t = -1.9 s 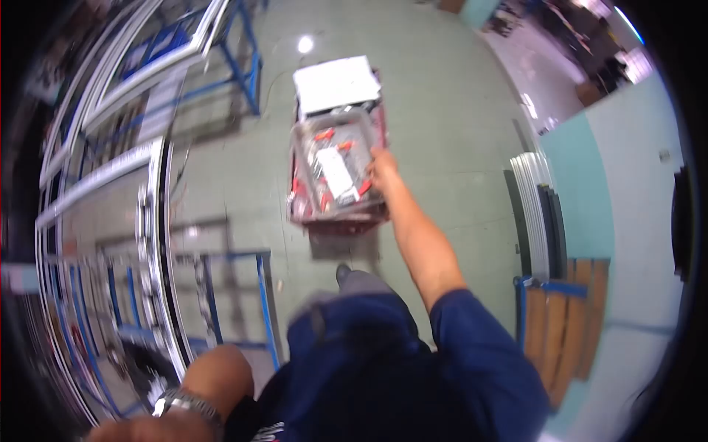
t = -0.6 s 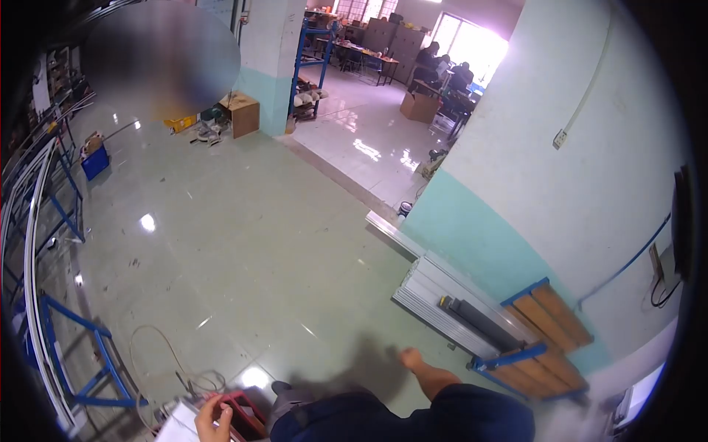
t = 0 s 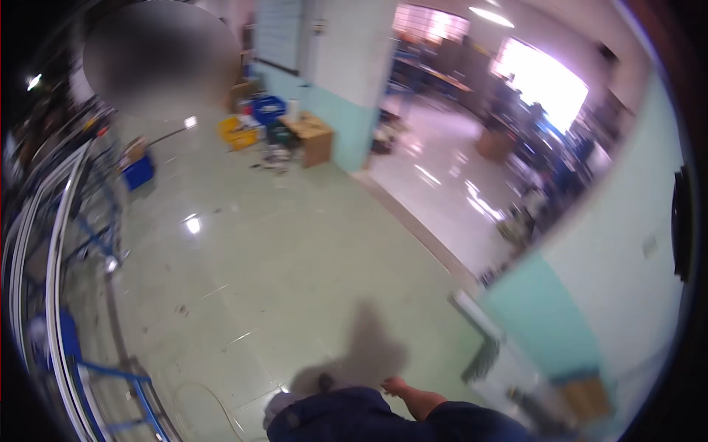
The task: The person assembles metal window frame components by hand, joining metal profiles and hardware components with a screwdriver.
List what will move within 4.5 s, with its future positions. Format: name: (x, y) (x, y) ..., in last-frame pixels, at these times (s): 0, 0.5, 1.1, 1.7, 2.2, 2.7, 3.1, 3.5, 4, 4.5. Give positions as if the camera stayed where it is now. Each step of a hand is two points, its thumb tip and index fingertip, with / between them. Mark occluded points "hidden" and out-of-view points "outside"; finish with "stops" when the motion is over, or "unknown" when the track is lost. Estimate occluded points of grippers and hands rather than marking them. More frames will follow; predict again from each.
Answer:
blue plastic crate with cardboard boxes: (137, 167) (137, 167) (137, 167) (137, 167) (137, 167) (137, 166) (138, 167) (140, 168) (140, 170) (144, 184)
left hand: (263, 426)/(263, 428) (204, 371)/(206, 376) (147, 272)/(147, 277) (104, 218)/(101, 222) (75, 177)/(68, 179) (72, 189)/(65, 185) (69, 194)/(63, 189) (71, 183)/(63, 186) (72, 181)/(63, 185) (75, 175)/(68, 175)
right hand: (379, 384)/(382, 386) (241, 242)/(244, 243) (216, 220)/(218, 223) (133, 168)/(135, 170) (134, 170)/(137, 171) (126, 169)/(127, 166) (126, 172)/(127, 168) (131, 171)/(132, 170) (132, 174)/(133, 173) (133, 195)/(135, 193)

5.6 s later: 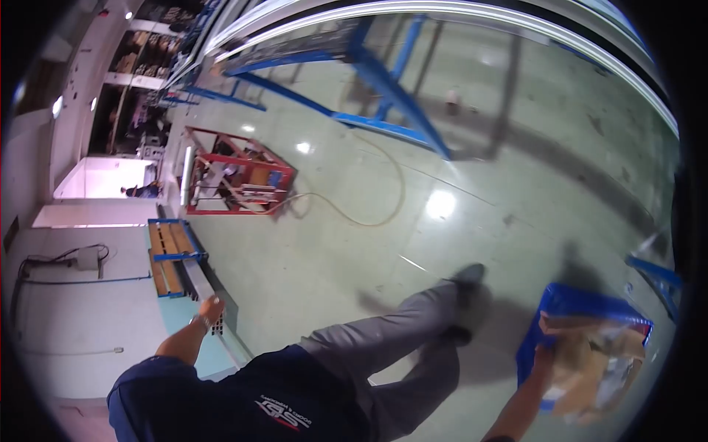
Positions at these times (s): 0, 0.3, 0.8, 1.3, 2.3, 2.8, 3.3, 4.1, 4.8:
blue plastic crate with cardboard boxes: (586, 354) (535, 330) (432, 294) (375, 281) (300, 252) (269, 238) (240, 217) (215, 178) (206, 149)
left hand: (234, 300)/(228, 297) (198, 201)/(186, 202) (197, 180)/(187, 169) (191, 159)/(184, 150) (181, 176)/(181, 162) (183, 162)/(181, 154) (171, 154)/(171, 149) (175, 92)/(172, 85) (169, 93)/(168, 89)
right hand: (537, 346)/(541, 349) (463, 323)/(470, 323) (350, 272)/(360, 276) (299, 266)/(313, 267) (256, 233)/(261, 235) (234, 223)/(239, 225) (217, 196)/(222, 198) (201, 159)/(205, 162) (200, 128)/(202, 133)

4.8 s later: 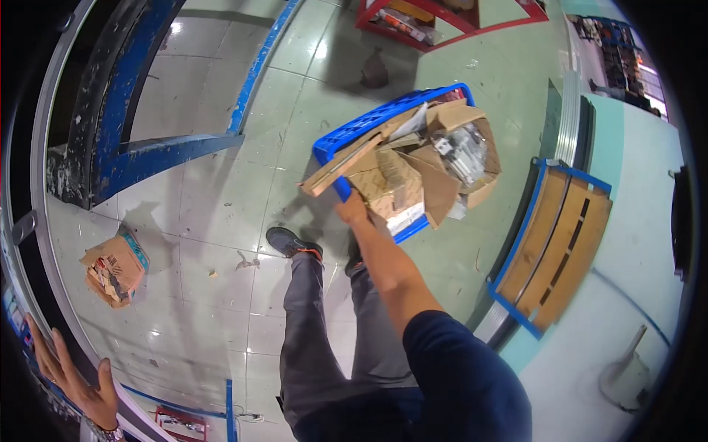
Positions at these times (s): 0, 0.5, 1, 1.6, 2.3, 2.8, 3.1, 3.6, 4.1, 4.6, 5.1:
white box with printed logos: (405, 219) (405, 219) (407, 232) (395, 239) (387, 241) (426, 267) (456, 345) outside hidden hidden hidden
left hand: (103, 357)/(51, 322) (104, 358)/(49, 318) (104, 350)/(49, 303) (97, 352)/(48, 308) (94, 344)/(48, 298) unknown
right hand: (336, 206)/(353, 194) (396, 222)/(399, 213) (393, 228)/(388, 225) (401, 210)/(416, 201) (390, 197)/(395, 194) (447, 278)/(450, 267) (479, 377)/(472, 358) outside outside unknown

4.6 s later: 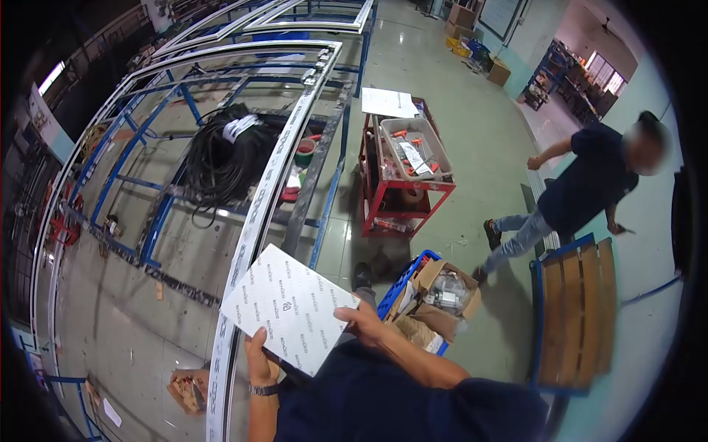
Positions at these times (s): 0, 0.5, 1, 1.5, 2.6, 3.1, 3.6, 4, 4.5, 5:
white box with printed logos: (290, 309) (405, 158) (420, 151) (421, 150) (415, 104) (421, 102) (426, 101) (430, 100) (437, 100) (453, 108)
translucent plastic tray of tools: (415, 149) (415, 149) (415, 149) (415, 149) (415, 149) (415, 149) (415, 149) (415, 149) (415, 149) (412, 129)
left hand: (265, 330)/(266, 314) (369, 167)/(353, 166) (272, 206)/(244, 202) (276, 196)/(255, 193) (387, 40)/(385, 28) unknown
right hand: (336, 312)/(331, 298) (430, 170)/(428, 170) (437, 157)/(435, 166) (426, 165)/(445, 172) (410, 120)/(404, 107) unknown

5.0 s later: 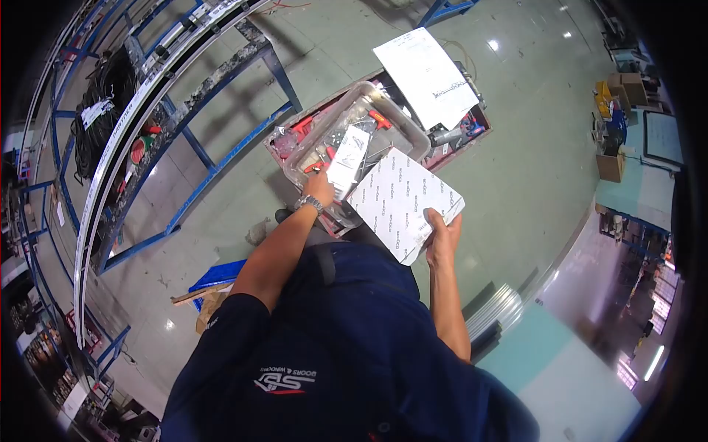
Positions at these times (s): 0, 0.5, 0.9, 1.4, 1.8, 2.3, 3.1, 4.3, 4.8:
white box with printed logos: (405, 204) (385, 184) (351, 176) (350, 178) (348, 176) (344, 180) (343, 173) (350, 176) (351, 181)
small metal blade: hidden hidden hidden hidden hidden hidden hidden (443, 124) (430, 216)
left hand: (333, 182)/(325, 171) (322, 181)/(314, 166) (380, 224)/(370, 180) (374, 231)/(377, 195) (370, 231)/(376, 194) (368, 225)/(372, 192) (367, 219)/(368, 189) (378, 221)/(380, 182) (203, 65)/(177, 69)
right hand: (432, 212)/(445, 200) (413, 191)/(429, 178) (375, 183)/(388, 175) (410, 189)/(411, 192) (449, 129)/(444, 131) (453, 120)/(452, 121) (441, 144)/(434, 146) (455, 135)/(453, 131) (442, 251)/(444, 249)

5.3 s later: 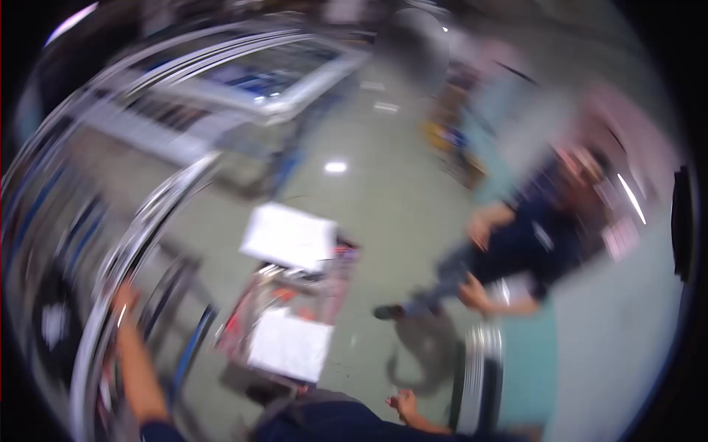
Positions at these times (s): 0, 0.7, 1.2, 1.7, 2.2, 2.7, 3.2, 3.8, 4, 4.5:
small metal blade: (393, 396) (356, 427) (354, 415) (353, 418) (349, 413) (354, 415) (348, 423) (349, 415) stops
left hand: (124, 282)/(128, 284) (130, 282)/(110, 279) (127, 284)/(108, 281) (131, 275)/(118, 268) (144, 264)/(135, 253) (130, 275)/(112, 272) (126, 290)/(101, 285) (138, 288)/(108, 268) (142, 290)/(110, 266) (134, 301)/(108, 287)
right hand: (393, 395)/(395, 393) (355, 431)/(355, 431) (353, 419)/(354, 418) (352, 421)/(352, 420) (351, 418)/(350, 418) (356, 416)/(355, 416) (348, 422)/(348, 421) (347, 423)/(349, 427) (349, 418)/(350, 418) (346, 415)/(345, 414)

